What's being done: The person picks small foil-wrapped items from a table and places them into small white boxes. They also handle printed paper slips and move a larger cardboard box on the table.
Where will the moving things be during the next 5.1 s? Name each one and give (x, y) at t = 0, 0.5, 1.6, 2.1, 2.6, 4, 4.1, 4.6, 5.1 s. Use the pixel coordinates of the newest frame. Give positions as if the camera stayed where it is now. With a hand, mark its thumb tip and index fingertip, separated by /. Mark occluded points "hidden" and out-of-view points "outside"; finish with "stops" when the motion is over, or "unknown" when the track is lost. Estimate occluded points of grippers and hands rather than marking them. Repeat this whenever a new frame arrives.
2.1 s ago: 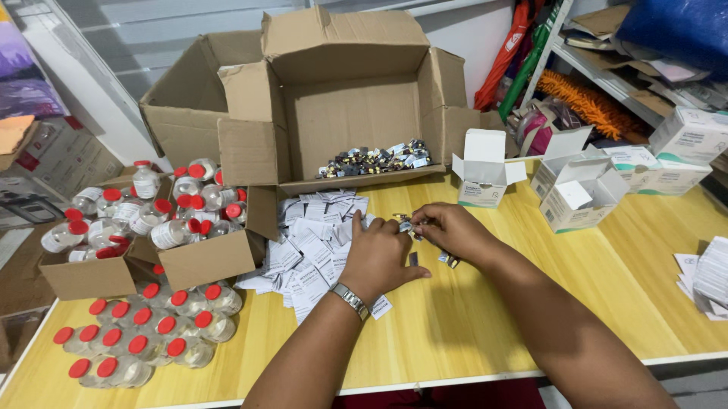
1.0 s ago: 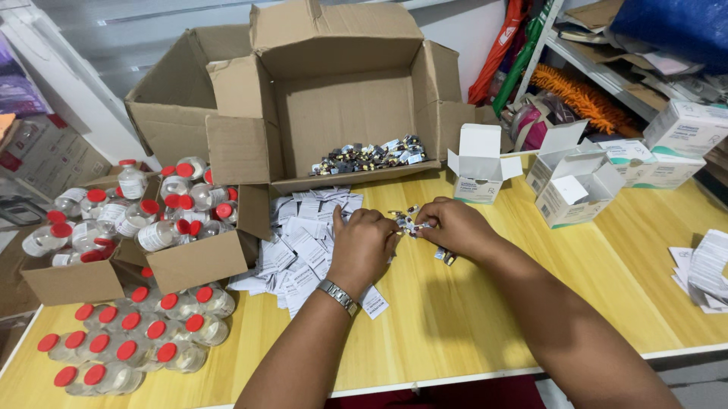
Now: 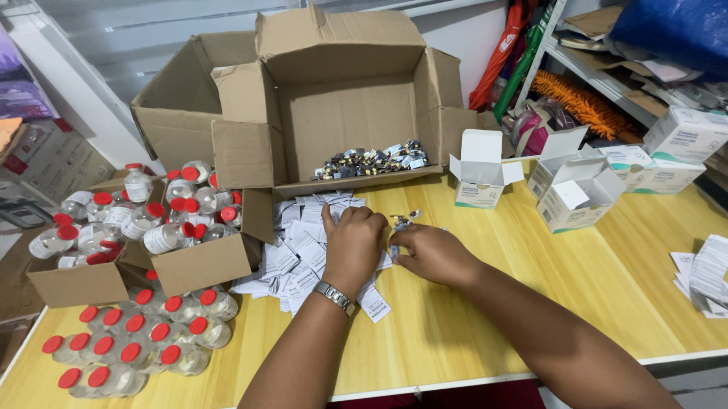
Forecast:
handful of small foil-wrapped items: (400, 233) (417, 230) hidden (504, 131) hidden hidden hidden hidden hidden
left hand: (381, 231)/(383, 230) (396, 228)/(396, 222) (397, 229)/(396, 222) (396, 234)/(395, 231) (394, 234)/(394, 231) (405, 241)/(407, 212) (406, 241)/(411, 217) (376, 219)/(385, 212) (388, 216)/(410, 232)
right hand: (398, 259)/(396, 247) (422, 208)/(406, 218) (438, 243)/(434, 239) (490, 136)/(492, 130) (481, 155)/(466, 149) (422, 224)/(421, 216) (419, 227)/(417, 218) (425, 216)/(426, 209) (408, 227)/(416, 215)

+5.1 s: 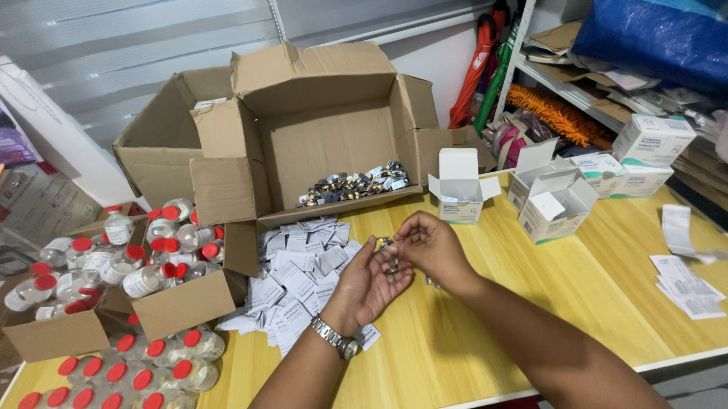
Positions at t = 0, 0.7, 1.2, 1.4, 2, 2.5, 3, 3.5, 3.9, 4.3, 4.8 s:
handful of small foil-wrapped items: (390, 261) (373, 257) (373, 259) (371, 259) (378, 262) (404, 260) hidden hidden hidden hidden hidden
handful of small foil-wrapped items: hidden hidden hidden hidden hidden hidden (389, 248) (389, 248) (387, 253) (398, 249) (406, 231)
left hand: (373, 238)/(397, 252) (350, 231)/(373, 239) (355, 231)/(379, 241) (352, 230)/(375, 239) (362, 232)/(384, 242) (395, 257)/(388, 222) (374, 247)/(357, 220) (371, 245)/(354, 220) (372, 244)/(356, 222) (376, 246)/(372, 238) (376, 249)/(371, 243)
right hand: (393, 247)/(400, 235) (402, 271)/(398, 255) (401, 240)/(396, 235) (405, 270)/(398, 258) (397, 235)/(392, 224) (410, 234)/(394, 243) (460, 143)/(458, 138) (434, 189)/(425, 183) (387, 271)/(376, 244) (393, 246)/(392, 244) (411, 212)/(406, 221)

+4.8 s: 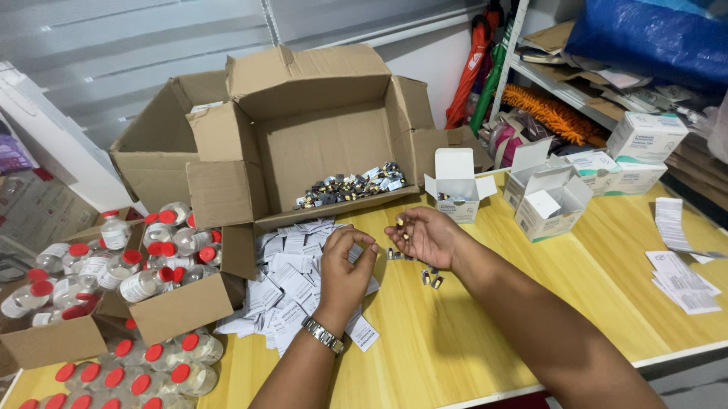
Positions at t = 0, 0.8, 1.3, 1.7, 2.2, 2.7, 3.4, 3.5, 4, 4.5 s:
handful of small foil-wrapped items: (403, 231) (415, 237) (403, 245) (394, 251) (401, 234) (409, 216) (418, 228) (417, 227) (423, 217) hidden
left hand: (374, 249)/(368, 243) (379, 251)/(374, 247) (379, 251)/(374, 246) (377, 250)/(373, 244) (373, 247)/(369, 241) (364, 255)/(366, 239) (385, 230)/(385, 224) (395, 228)/(395, 221) (390, 214)/(385, 212) (409, 234)/(404, 229)
right hand: (407, 211)/(403, 221) (403, 229)/(403, 229) (401, 251)/(403, 243) (396, 261)/(399, 251) (393, 262)/(396, 252) (414, 200)/(409, 205) (411, 205)/(406, 210) (414, 204)/(405, 210) (423, 200)/(417, 191) (450, 179)/(437, 173)

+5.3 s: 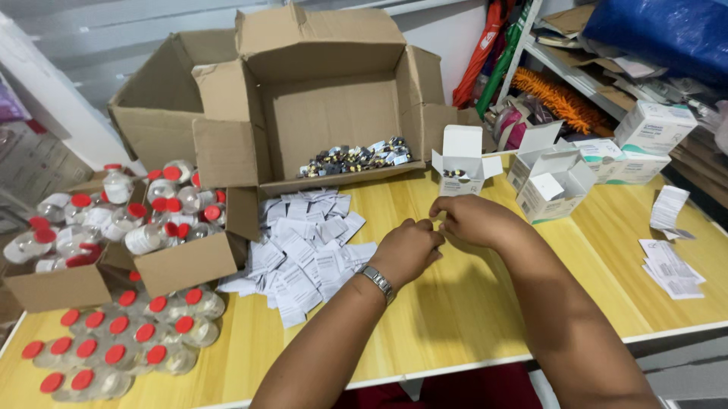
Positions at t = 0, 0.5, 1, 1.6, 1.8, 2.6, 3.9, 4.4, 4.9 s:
handful of small foil-wrapped items: hidden hidden hidden (398, 243) (388, 239) (359, 225) (400, 250) (404, 225) (360, 251)
left hand: (438, 258)/(439, 245) (408, 254)/(414, 248) (397, 252)/(406, 240) (399, 236)/(396, 225) (394, 233)/(389, 221) (368, 216)/(362, 209) (393, 229)/(395, 217) (355, 219)/(375, 211) (342, 233)/(368, 221)
right hand: (445, 226)/(435, 213) (426, 241)/(415, 234) (420, 243)/(406, 231) (403, 254)/(401, 235) (407, 251)/(407, 238) (387, 240)/(390, 238) (412, 207)/(388, 228) (395, 199)/(388, 199) (373, 157)/(361, 145)

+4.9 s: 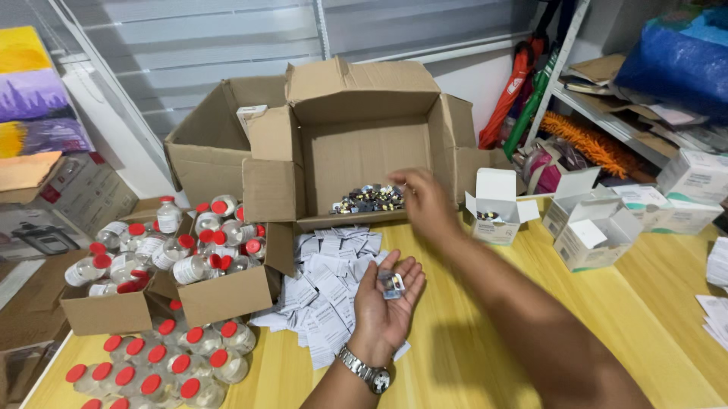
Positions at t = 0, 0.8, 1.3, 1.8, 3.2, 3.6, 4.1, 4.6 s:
small open white box: (496, 218) (496, 218) (496, 218) (496, 218) (496, 218) (496, 216) (510, 214) (523, 218)
handful of small foil-wrapped items: (391, 284) (389, 285) (386, 270) hidden hidden hidden hidden hidden
left hand: (373, 265)/(398, 255) (370, 263)/(399, 252) (375, 254)/(386, 257) (418, 264)/(404, 230) (414, 274)/(395, 243) (413, 274)/(394, 243) (418, 276)/(401, 246) (398, 267)/(381, 244)
right hand: (406, 192)/(395, 180) (403, 226)/(398, 221) (396, 242)/(380, 246) (410, 250)/(389, 255) (482, 196)/(476, 190) (496, 225)/(494, 218) (516, 229)/(507, 222) (430, 225)/(423, 191)

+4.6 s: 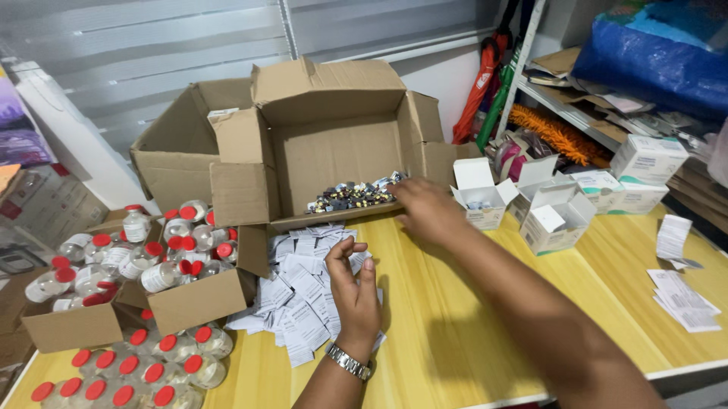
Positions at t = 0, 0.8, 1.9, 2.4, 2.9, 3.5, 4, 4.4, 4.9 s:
large open cardboard box: (332, 147) (335, 148) (361, 159) (360, 162) (359, 163) (364, 165) (361, 164) stops
small open white box: (482, 204) (482, 204) (482, 204) (482, 204) (492, 215) (491, 233) (490, 235) (498, 249) (467, 259)
left hand: (368, 261)/(351, 240) (359, 259)/(346, 242) (397, 268)/(376, 240) (403, 274)/(376, 245) (386, 251)/(373, 247) (385, 259)/(373, 255) stops
right hand: (400, 219)/(391, 186) (397, 233)/(389, 225) (416, 251)/(406, 243) (445, 216)/(441, 211) (491, 221)/(505, 206) (487, 257)/(498, 246) (478, 223)/(493, 218) (498, 259)/(509, 236) (476, 275)/(497, 246)

